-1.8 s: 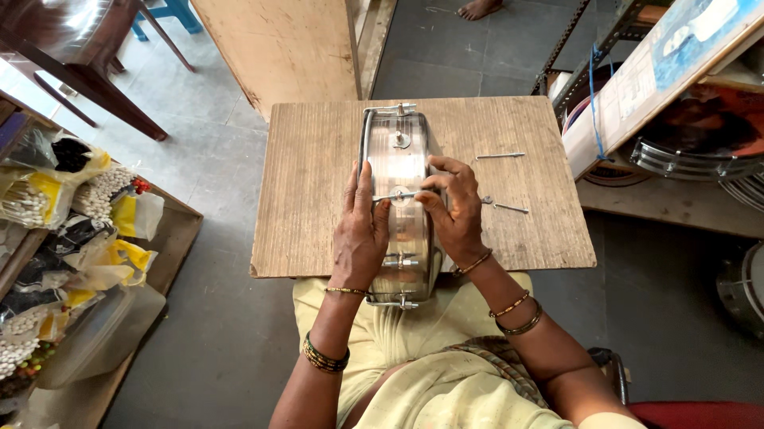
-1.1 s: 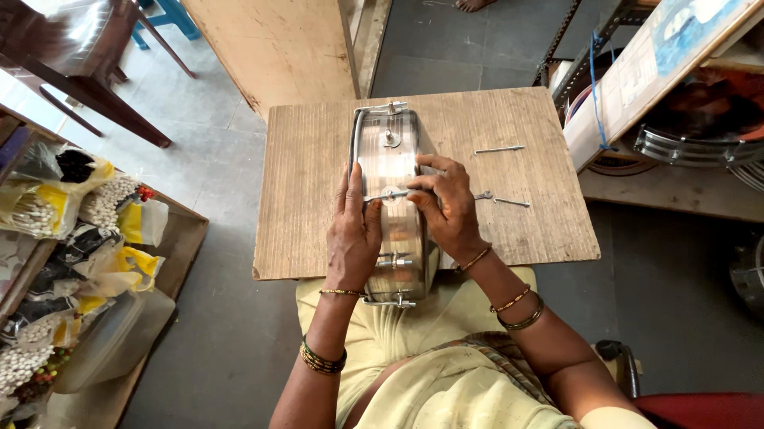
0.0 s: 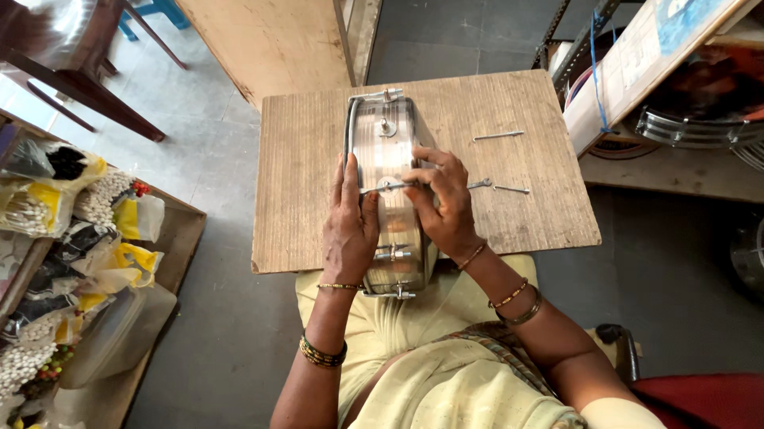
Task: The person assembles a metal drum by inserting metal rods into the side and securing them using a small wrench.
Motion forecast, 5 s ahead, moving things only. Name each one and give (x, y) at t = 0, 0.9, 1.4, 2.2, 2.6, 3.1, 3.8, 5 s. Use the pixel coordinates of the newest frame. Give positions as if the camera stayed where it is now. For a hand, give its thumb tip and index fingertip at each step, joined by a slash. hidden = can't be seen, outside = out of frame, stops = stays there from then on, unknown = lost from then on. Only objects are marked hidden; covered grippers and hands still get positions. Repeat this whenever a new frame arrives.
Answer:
left hand: (373, 192)/(348, 154) (377, 197)/(348, 157) (378, 198)/(348, 158) (380, 199)/(348, 159) (383, 200)/(349, 160) (385, 200)/(350, 161) (385, 203)/(331, 163) (362, 198)/(342, 176)
right hand: (406, 189)/(409, 180) (403, 187)/(407, 178) (400, 191)/(410, 180) (404, 181)/(413, 179) (406, 169)/(418, 133) (403, 157)/(429, 108) (403, 191)/(409, 170) (399, 194)/(405, 179)

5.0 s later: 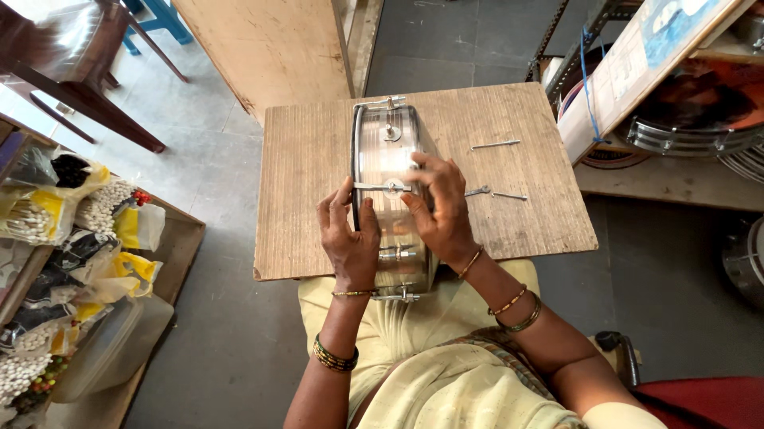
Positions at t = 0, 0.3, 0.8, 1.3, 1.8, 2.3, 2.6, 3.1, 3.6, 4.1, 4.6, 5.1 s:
right hand: (404, 195)/(410, 181) (402, 191)/(412, 174) (396, 184)/(413, 147) (403, 180)/(417, 144) (404, 170)/(413, 140) (405, 163)/(415, 132) (401, 189)/(411, 143) (404, 164)/(411, 154) (396, 191)/(406, 176) stops

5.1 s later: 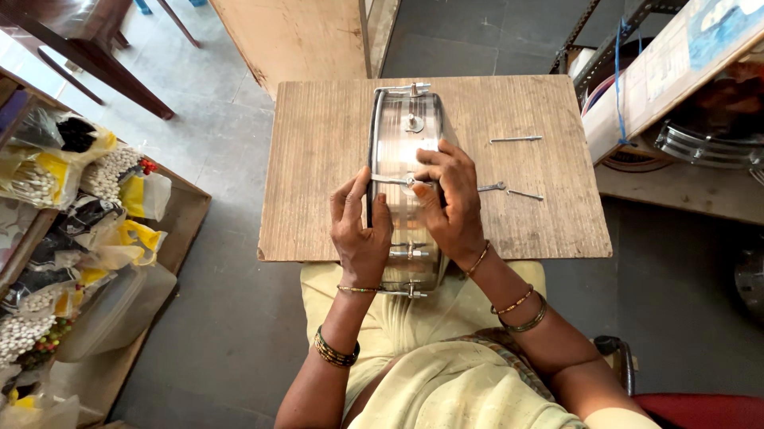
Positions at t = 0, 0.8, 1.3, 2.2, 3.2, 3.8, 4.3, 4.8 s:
left hand: (380, 198)/(365, 171) (381, 197)/(366, 178) (380, 199)/(366, 177) (380, 200)/(366, 176) (381, 197)/(366, 174) (381, 198)/(365, 173) (379, 194)/(365, 170) (396, 130)/(355, 97)

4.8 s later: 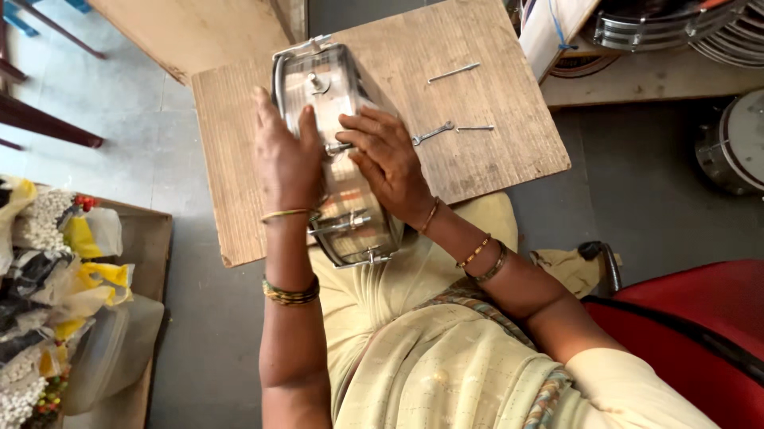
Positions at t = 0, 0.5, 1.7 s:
metal tension rod: (332, 149) (334, 227) (345, 227)
metal tension rod: (475, 127) (475, 127) (487, 59)
left hand: (306, 104)/(251, 77) (287, 112)/(273, 95) (293, 111)/(276, 89)
right hand: (351, 153)/(342, 135) (465, 151)/(468, 138) (479, 61)/(485, 57)

